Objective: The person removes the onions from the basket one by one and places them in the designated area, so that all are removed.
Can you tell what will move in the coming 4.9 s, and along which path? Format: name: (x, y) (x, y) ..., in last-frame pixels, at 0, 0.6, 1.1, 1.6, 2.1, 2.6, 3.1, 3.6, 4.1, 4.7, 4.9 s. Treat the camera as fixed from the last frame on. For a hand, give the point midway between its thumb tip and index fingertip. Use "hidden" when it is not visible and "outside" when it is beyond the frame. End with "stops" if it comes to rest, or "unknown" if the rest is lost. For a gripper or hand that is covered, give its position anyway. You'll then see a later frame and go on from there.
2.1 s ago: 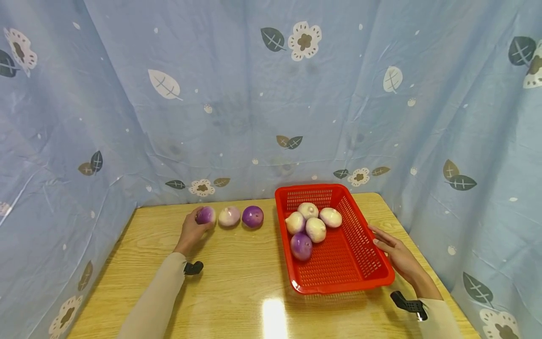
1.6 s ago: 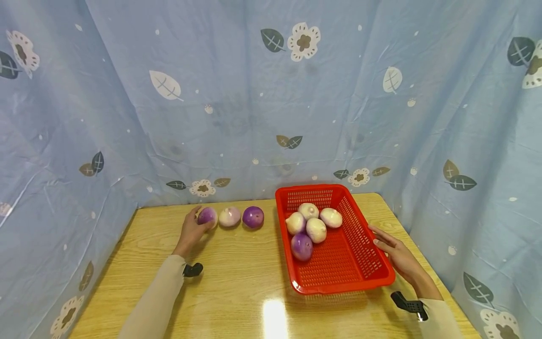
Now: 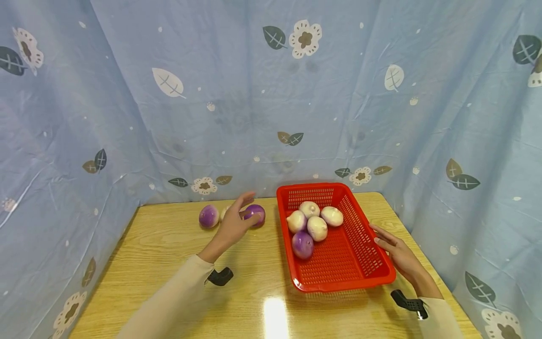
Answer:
white onion with purple tinge: (317, 229) (317, 229) (317, 229) (317, 229) (317, 229) (319, 231) (325, 233) (330, 235) (333, 236) (334, 229) (332, 225)
left hand: (259, 204) (294, 206) (310, 209) (319, 211) (324, 213) (327, 219) (331, 225) (334, 232) (340, 234) (340, 227) (339, 223)

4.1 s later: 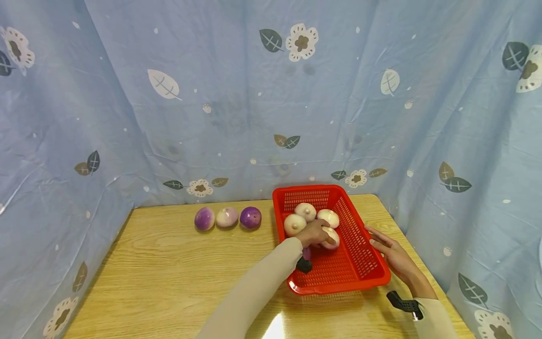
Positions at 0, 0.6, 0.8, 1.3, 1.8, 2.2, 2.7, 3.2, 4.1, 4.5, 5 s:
white onion with purple tinge: (329, 238) (330, 231) (329, 228) (317, 224) (294, 222) (277, 223) (260, 233) (253, 240) stops
left hand: (336, 236) (336, 229) (335, 225) (324, 221) (299, 218) (282, 220) (264, 230) (257, 238) (255, 237) (247, 235) (246, 225)

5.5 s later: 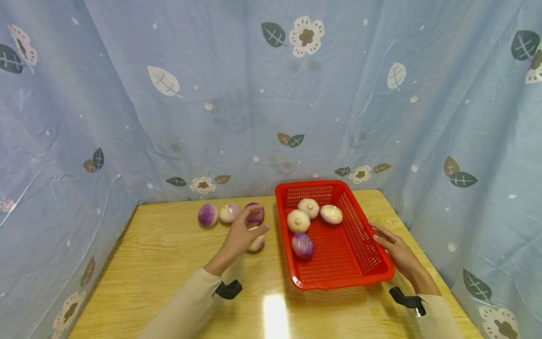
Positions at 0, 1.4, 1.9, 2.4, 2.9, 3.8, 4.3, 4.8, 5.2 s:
white onion: (331, 214) (331, 214) (331, 214) (331, 214) (331, 215) (339, 231) (343, 227) (341, 220) (340, 219)
left hand: (268, 217) (321, 206) (329, 207) (330, 205) (335, 214) (341, 226) (347, 223) (345, 216) (343, 214)

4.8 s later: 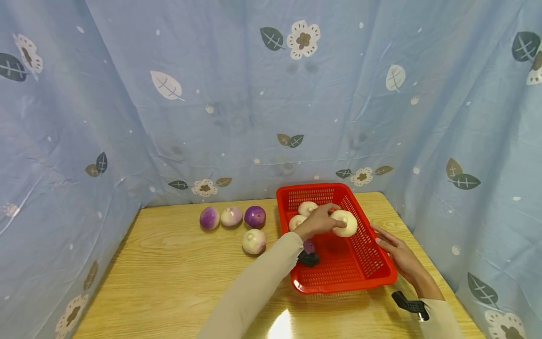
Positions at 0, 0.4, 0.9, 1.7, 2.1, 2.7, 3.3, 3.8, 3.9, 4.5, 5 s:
white onion: (343, 223) (342, 222) (335, 222) (304, 220) (287, 221) (261, 228) (242, 235) (233, 234) stops
left hand: (347, 219) (345, 217) (337, 217) (304, 215) (286, 216) (259, 224) (239, 230) (229, 231) (228, 231) stops

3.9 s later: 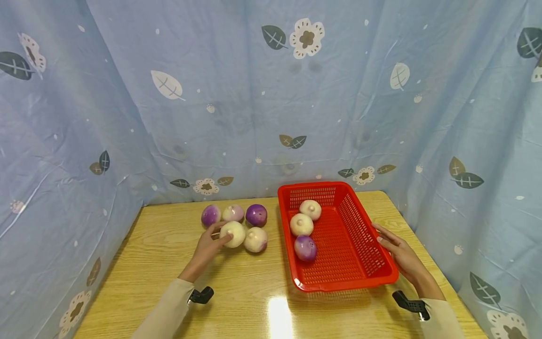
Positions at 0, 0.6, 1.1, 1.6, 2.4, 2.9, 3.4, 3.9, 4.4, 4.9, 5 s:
purple onion: (306, 249) (306, 249) (306, 249) (306, 249) (306, 249) (306, 249) (306, 249) (306, 249) (306, 249) (314, 252) (316, 253)
left hand: (230, 230) (227, 232) (227, 231) (221, 227) (257, 221) (282, 218) (309, 224) (322, 231) (328, 237) (329, 241) (330, 241)

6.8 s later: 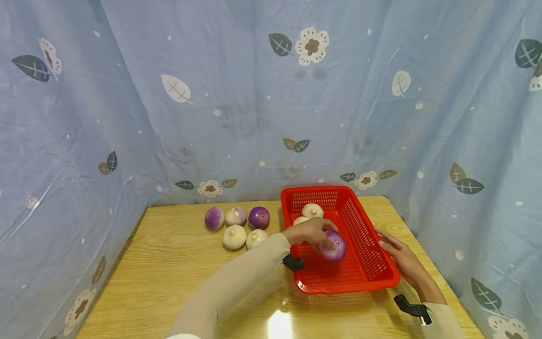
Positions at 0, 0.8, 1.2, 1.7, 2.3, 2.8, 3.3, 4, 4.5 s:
purple onion: (332, 246) (320, 238) (307, 233) (285, 231) (252, 233) (232, 238) (216, 238) (210, 239) (211, 237)
left hand: (339, 243) (325, 234) (309, 228) (286, 225) (252, 227) (228, 233) (212, 233) (206, 236) (205, 234)

